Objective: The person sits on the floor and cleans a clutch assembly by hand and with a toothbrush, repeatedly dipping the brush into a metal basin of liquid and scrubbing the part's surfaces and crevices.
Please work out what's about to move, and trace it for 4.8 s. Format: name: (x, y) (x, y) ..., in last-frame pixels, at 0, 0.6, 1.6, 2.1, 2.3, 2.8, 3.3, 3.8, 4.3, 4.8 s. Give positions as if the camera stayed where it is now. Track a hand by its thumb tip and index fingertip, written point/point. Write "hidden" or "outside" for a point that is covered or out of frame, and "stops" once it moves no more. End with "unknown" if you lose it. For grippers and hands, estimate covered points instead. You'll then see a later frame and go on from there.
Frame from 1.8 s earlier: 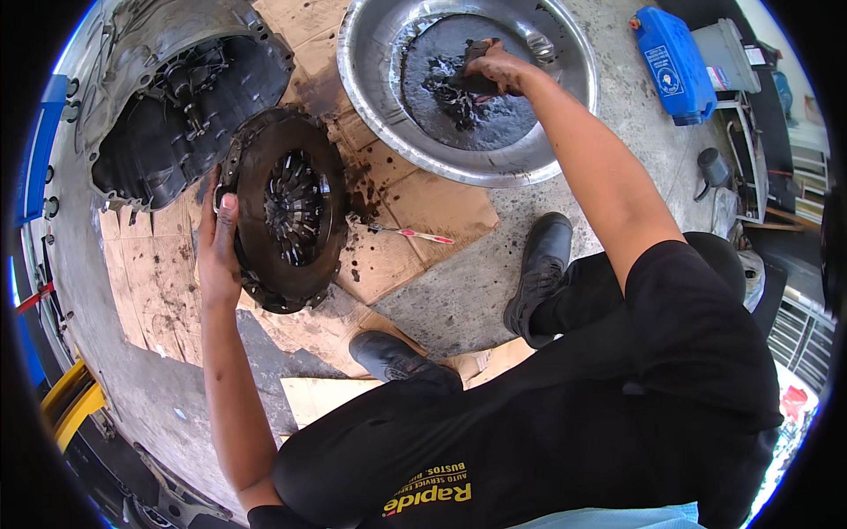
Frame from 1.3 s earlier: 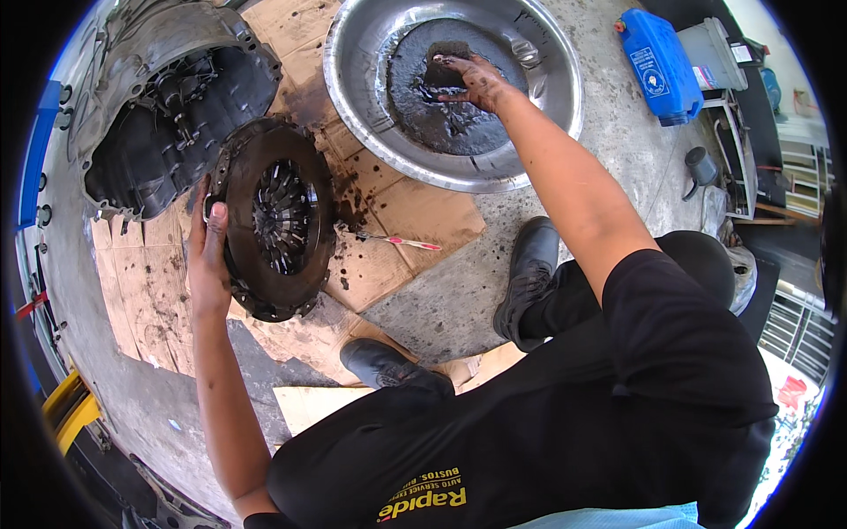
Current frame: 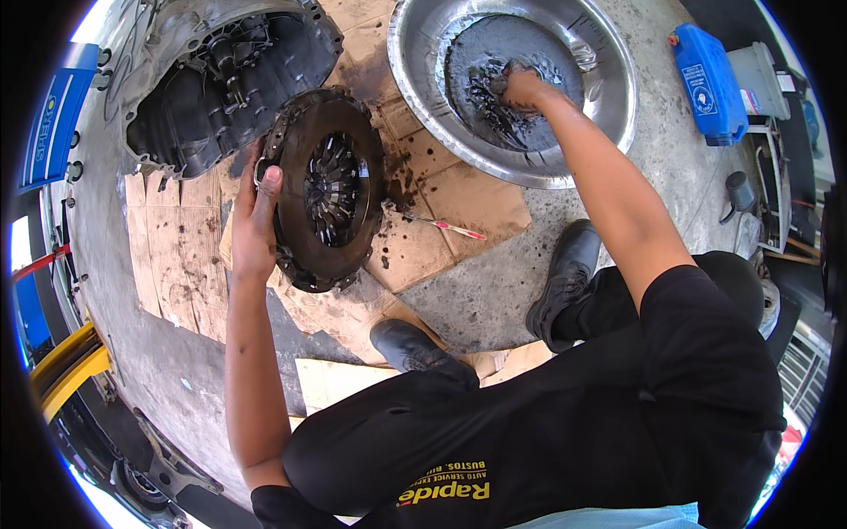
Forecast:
round metal clutch pressure plate: (327, 189) (325, 193) (324, 208) (331, 209) (328, 215) (320, 228) (328, 225) (319, 220) (318, 229) (315, 226)
dark grimy sponge: (503, 85) (318, 82) (336, 117) (356, 109) (338, 128) (317, 144) (327, 160) (314, 214) (320, 211) (322, 258)
left hand: (270, 164)/(264, 142) (267, 171)/(261, 148) (285, 200)/(277, 165) (298, 204)/(288, 165) (293, 209)/(282, 170) (276, 202)/(288, 160) (275, 190)/(294, 153) (271, 179)/(295, 148) (279, 175)/(298, 144) (269, 172)/(289, 143)
right hand: (491, 94)/(507, 82) (307, 94)/(322, 62) (333, 126)/(340, 126) (343, 87)/(343, 106) (326, 107)/(336, 118) (324, 153)/(320, 127) (320, 177)/(327, 157) (329, 233)/(309, 197) (324, 220)/(319, 181) (345, 287)/(309, 251)

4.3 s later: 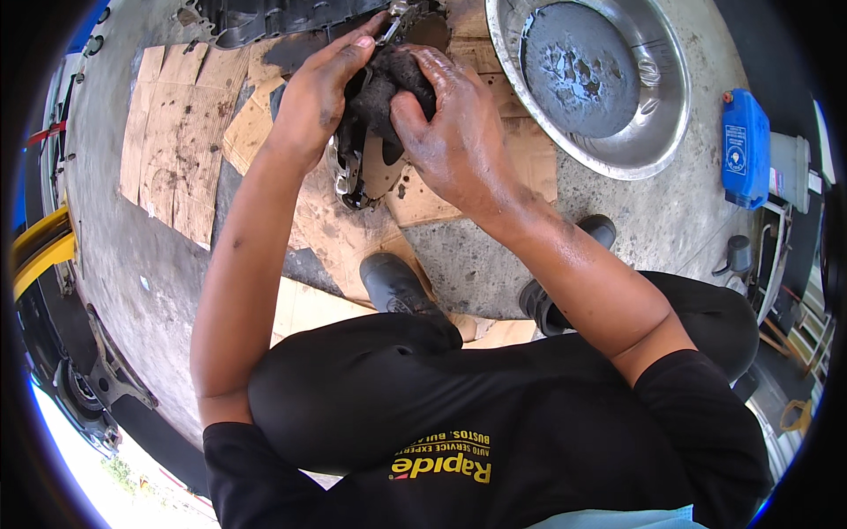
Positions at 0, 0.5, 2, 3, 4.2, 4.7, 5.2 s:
round metal clutch pressure plate: (377, 112) (378, 107) (361, 121) (364, 107) (332, 143) (339, 154) (338, 154)
dark grimy sponge: (394, 90) (371, 144) (346, 194) (396, 189) (404, 202) (424, 173) (426, 165)
left hand: (367, 36)/(390, 21) (363, 25)/(385, 14) (339, 39)/(346, 31) (294, 58)/(298, 43) (252, 151)/(262, 154) (262, 179)/(276, 172) (259, 182)/(264, 176)
right hand: (397, 99)/(405, 60) (381, 187)/(362, 129) (363, 224)/(333, 179) (396, 189)/(398, 191) (417, 219)/(403, 197) (436, 184)/(427, 163) (437, 170)/(419, 153)

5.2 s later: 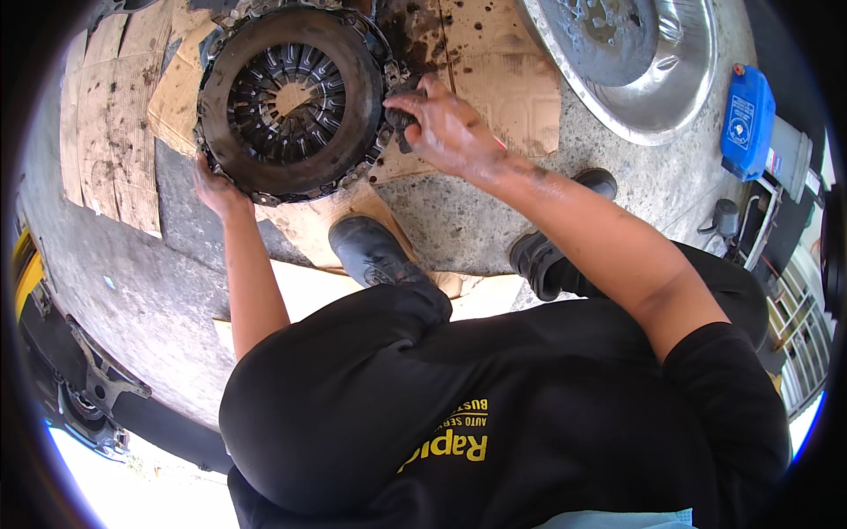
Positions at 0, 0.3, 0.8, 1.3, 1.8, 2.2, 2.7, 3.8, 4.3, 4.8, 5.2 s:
dark grimy sponge: (404, 114) (419, 101) (396, 78) (398, 62) (376, 0) (394, 32) outside outside (250, 9) (229, 33) (260, 11)
left hand: (199, 155)/(206, 144) (201, 156)/(205, 151) (205, 149)/(213, 148) (206, 151)/(215, 145) (210, 150)/(220, 147) (212, 149)/(222, 146) (214, 150)/(225, 147) (213, 144)/(224, 141) stops
right hand: (418, 120)/(394, 98) (436, 99)/(409, 78) (420, 65)/(394, 53) (411, 59)/(390, 42) (395, 0)/outside (406, 21)/(379, 9) outside outside (255, 18)/outside (223, 36)/outside (264, 11)/outside

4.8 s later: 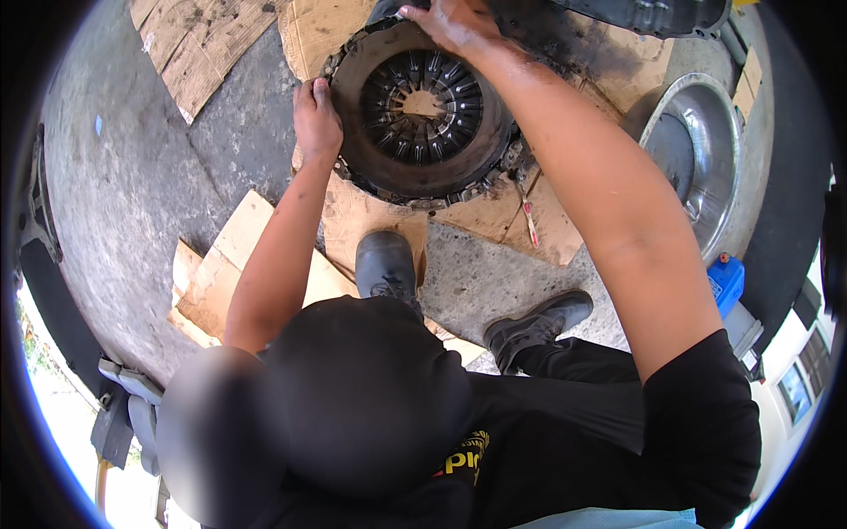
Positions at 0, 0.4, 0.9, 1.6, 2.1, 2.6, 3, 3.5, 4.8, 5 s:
dark grimy sponge: (416, 7) (441, 16) (315, 91) (493, 148) (367, 169) (413, 91) (424, 162) (400, 77) (611, 164) (612, 182)
left hand: (320, 80)/(324, 86) (322, 81)/(326, 86) (294, 91)/(314, 80) (308, 84)/(320, 79) (306, 80)/(316, 75) (313, 75)/(322, 76) (315, 79)/(325, 78) (316, 78)/(323, 76) (313, 76)/(322, 76) (321, 76)/(322, 78)
right hand: (410, 4)/outside (463, 20)/(471, 1) (331, 107)/(327, 87) (495, 143)/(511, 116) (372, 183)/(367, 156) (409, 98)/(422, 71) (429, 139)/(422, 138) (405, 81)/(398, 69) (573, 142)/(602, 120) (566, 171)/(578, 146)

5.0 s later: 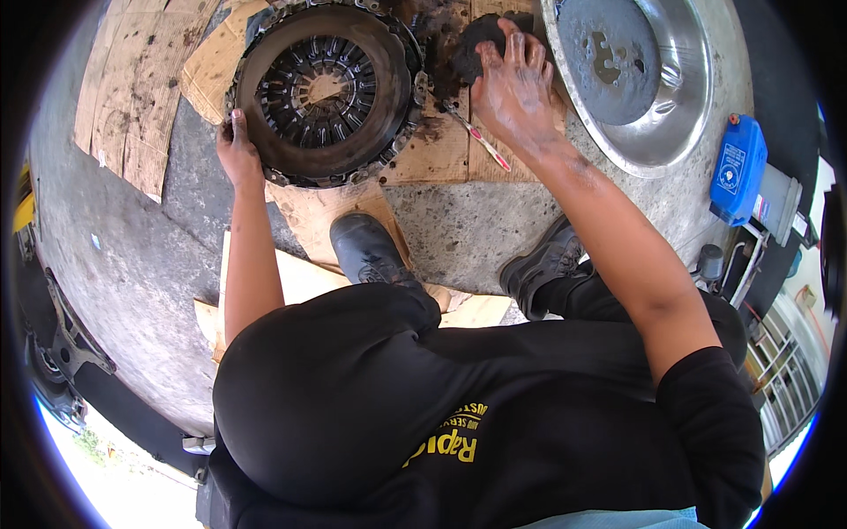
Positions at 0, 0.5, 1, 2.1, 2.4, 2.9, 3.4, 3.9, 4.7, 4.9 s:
dark grimy sponge: (484, 45) (489, 115) stops
red and white toothbrush: (476, 134) (475, 132) (481, 121) (424, 126) (458, 121) (431, 120) (434, 132) (430, 126) (394, 178) (364, 191)
left hand: (235, 111)/(241, 112) (233, 128)/(237, 130) (245, 151)/(243, 154) (243, 156)/(246, 158) stops
right hand: (492, 77)/(490, 46) (487, 145)/(497, 126) (492, 129)/(493, 132) (423, 179)/(424, 168) (488, 133)/(470, 118) (446, 123)/(446, 114) (450, 124)/(443, 120) (447, 122)/(435, 109) (408, 178)/(405, 161) (376, 192)/(380, 177)

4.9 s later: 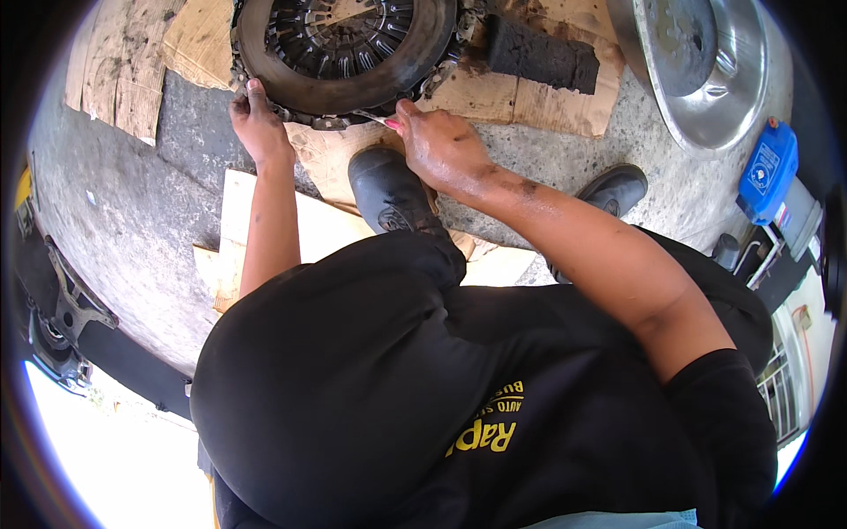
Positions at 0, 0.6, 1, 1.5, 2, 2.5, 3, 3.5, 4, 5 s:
round metal clutch pressure plate: (344, 24) (342, 26) (344, 24) (355, 24) outside outside outside outside outside outside
red and white toothbrush: (392, 124) (407, 131) (413, 127) (452, 127) (479, 133) (493, 98) (477, 57) (538, 45) (538, 70) outside
left hand: (253, 82)/(256, 91) (251, 83)/(257, 91) (251, 76)/(255, 82) (251, 79)/(268, 72) (237, 15)/(267, 8) unknown
right hand: (405, 127)/(411, 110) (418, 129)/(427, 127) (438, 122)/(435, 117) (463, 132)/(472, 129) (486, 131)/(484, 152) (491, 79)/(474, 118) (487, 58)/(489, 88) (551, 56)/(543, 73) (549, 54)/(518, 91) outside

